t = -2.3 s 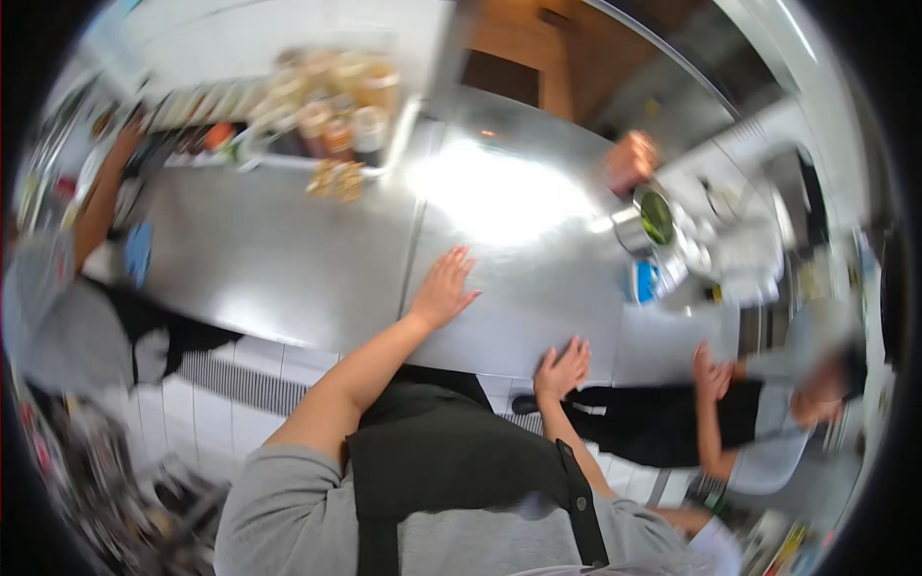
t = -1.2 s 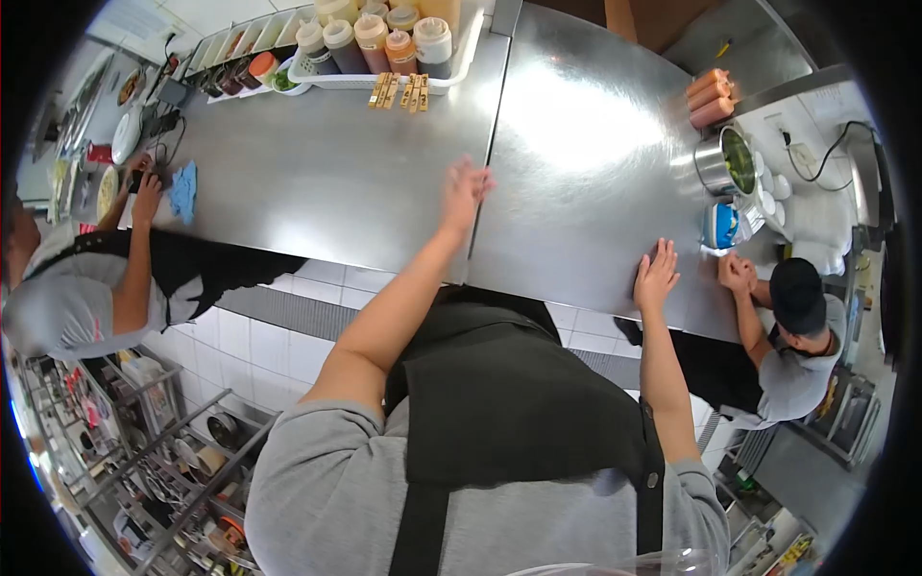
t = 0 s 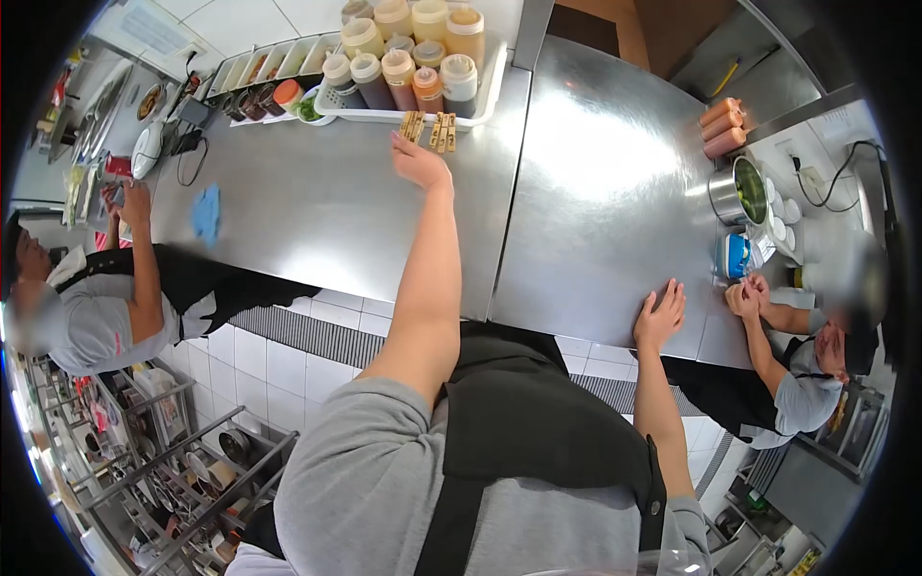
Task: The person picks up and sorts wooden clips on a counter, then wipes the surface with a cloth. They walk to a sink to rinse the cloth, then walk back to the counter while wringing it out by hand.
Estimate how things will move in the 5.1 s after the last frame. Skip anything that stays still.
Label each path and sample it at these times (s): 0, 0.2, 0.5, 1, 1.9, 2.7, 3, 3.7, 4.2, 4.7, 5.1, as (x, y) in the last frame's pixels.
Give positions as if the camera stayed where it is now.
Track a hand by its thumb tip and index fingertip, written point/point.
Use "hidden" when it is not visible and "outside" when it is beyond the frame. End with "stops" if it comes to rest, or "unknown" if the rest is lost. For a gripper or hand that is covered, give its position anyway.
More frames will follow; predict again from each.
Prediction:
bunch of wooden clips: (412, 127) (397, 150) (430, 185) (416, 188) stops
bunch of wooden clips: (444, 132) (444, 132) (444, 132) (446, 133) (446, 149) (464, 197) stops
single wooden clip: hidden hidden hidden hidden hidden hidden (515, 232) (493, 315) (393, 359) (314, 347) (273, 344)
left hand: (391, 133)/(404, 132) (384, 153)/(397, 160) (419, 181)/(406, 195) (426, 134)/(453, 150) (435, 151)/(440, 161) (451, 186)/(463, 209) (503, 237)/(513, 248) (478, 327)/(481, 325) (370, 360)/(374, 360) (297, 349)/(301, 348) (274, 343)/(264, 334)

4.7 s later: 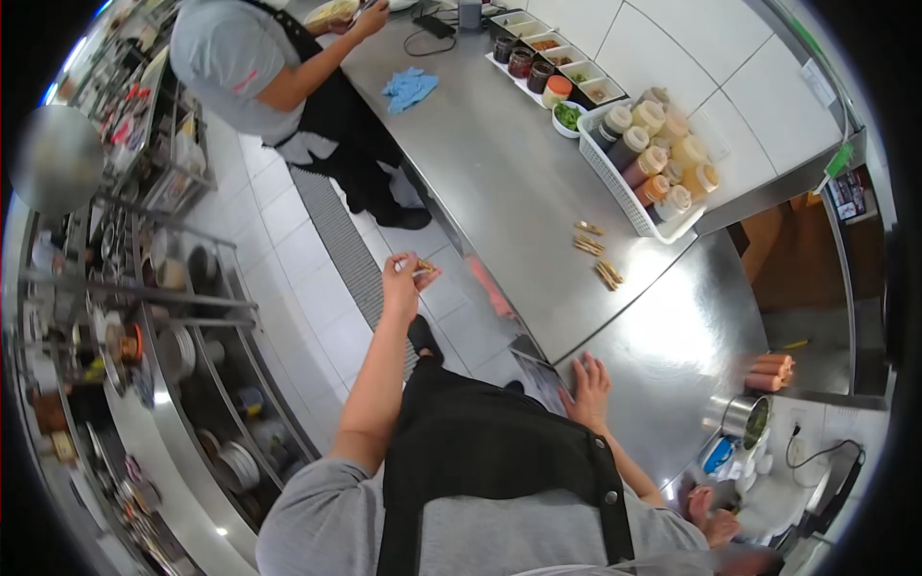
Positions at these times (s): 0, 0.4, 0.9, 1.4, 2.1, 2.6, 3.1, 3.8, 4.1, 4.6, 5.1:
single wooden clip: (425, 266) (378, 230) (373, 222) (364, 150) (381, 190) (376, 179) (371, 196) (343, 195) (332, 187) stops
left hand: (413, 254)/(411, 256) (382, 230)/(375, 215) (379, 216)/(381, 203) (349, 143)/(349, 144) (376, 184)/(372, 185) (371, 169)/(369, 170) (370, 186)/(368, 184) (342, 193)/(339, 188) (334, 183)/(333, 177) stops
right hand: (563, 390)/(578, 361) (529, 281)/(548, 263) (475, 222)/(498, 201) (464, 215)/(483, 192) (469, 192)/(485, 189) (411, 155)/(419, 149) stops

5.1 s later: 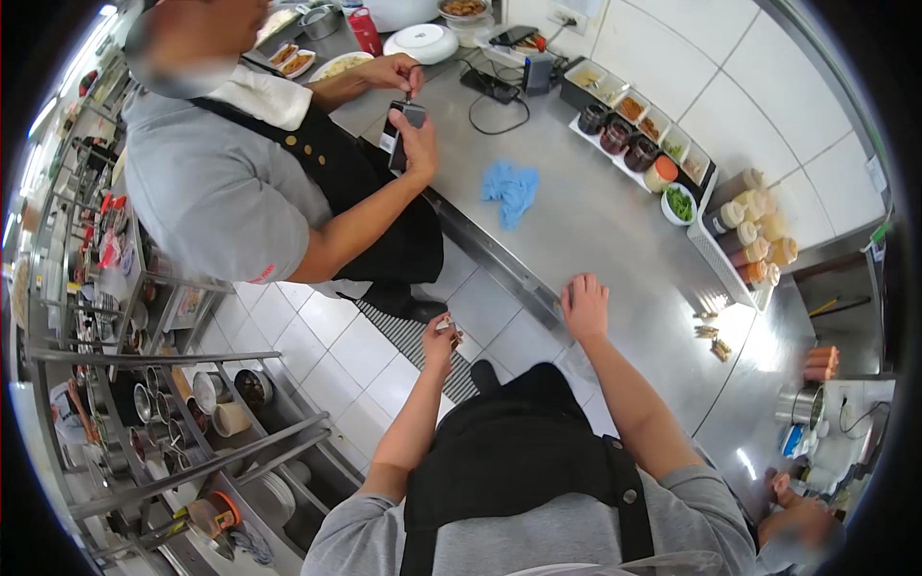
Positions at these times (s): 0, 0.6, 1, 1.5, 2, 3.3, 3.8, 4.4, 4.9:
left hand: (453, 326)/(449, 314) (454, 312)/(455, 302) (464, 265)/(467, 263) (414, 408)/(418, 409) (413, 328)/(418, 331) (406, 376)/(405, 380) stops
right hand: (568, 292)/(574, 284) (571, 285)/(577, 276) (509, 155)/(498, 124) (444, 114)/(428, 98) (565, 211)/(568, 191) (560, 218)/(563, 204) stops

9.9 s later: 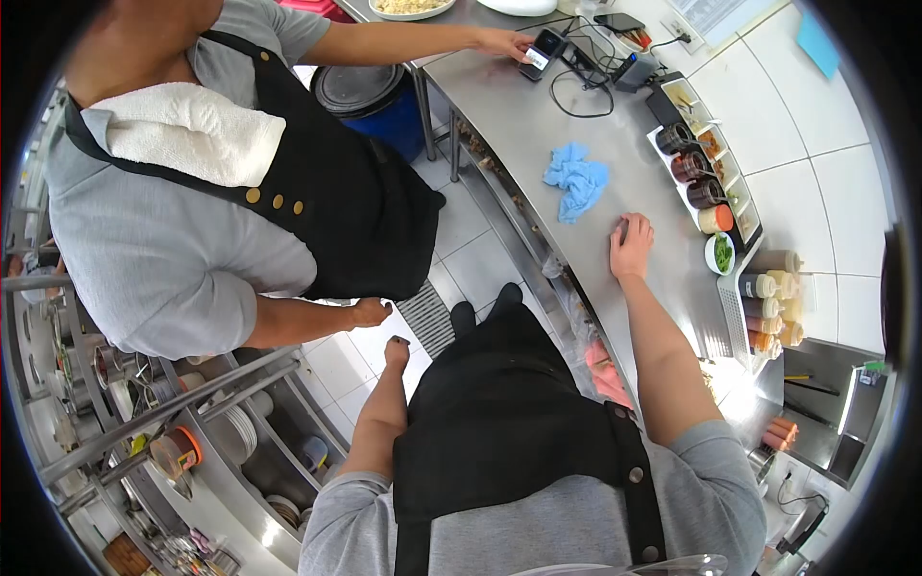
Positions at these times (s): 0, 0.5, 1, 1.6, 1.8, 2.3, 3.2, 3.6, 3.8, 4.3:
black charging cable: (581, 95) (581, 95) (581, 95) (581, 95) (581, 95) (601, 95) (602, 110) (617, 117) (623, 117) (638, 100)
left hand: (403, 340)/(408, 343) (404, 338)/(410, 341) (403, 339)/(408, 342) (395, 332)/(403, 335) (397, 346)/(405, 348) (412, 384)/(417, 386) (411, 328)/(419, 335) (536, 165)/(536, 187) (620, 78)/(610, 88) (628, 62)/(623, 57)
right hand: (619, 231)/(626, 217) (620, 231)/(626, 218) (621, 231)/(627, 218) (597, 110)/(602, 100) (564, 46)/(575, 41) (561, 40)/(562, 41) (572, 147)/(567, 152) (609, 209)/(603, 206) (614, 203)/(609, 198) (656, 104)/(662, 87)

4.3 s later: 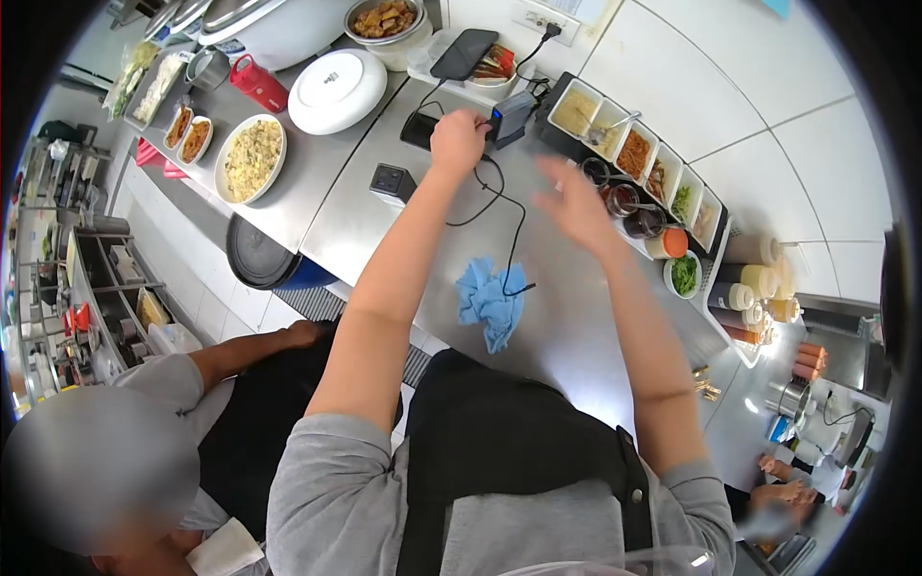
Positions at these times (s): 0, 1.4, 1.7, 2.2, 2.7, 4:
black charging cable: (514, 206) (518, 192) (449, 211) (451, 212) (473, 184) (473, 184)
left hand: (489, 130)/(481, 124) (413, 221)/(364, 208) (408, 191)/(372, 182) (402, 192)/(370, 183) (405, 183)/(372, 172) (438, 393)/(448, 382)
right hand: (539, 197)/(540, 162) (523, 289)/(520, 279) (425, 184)/(426, 177) (388, 173)/(388, 166) (417, 247)/(412, 207) (527, 383)/(507, 385)

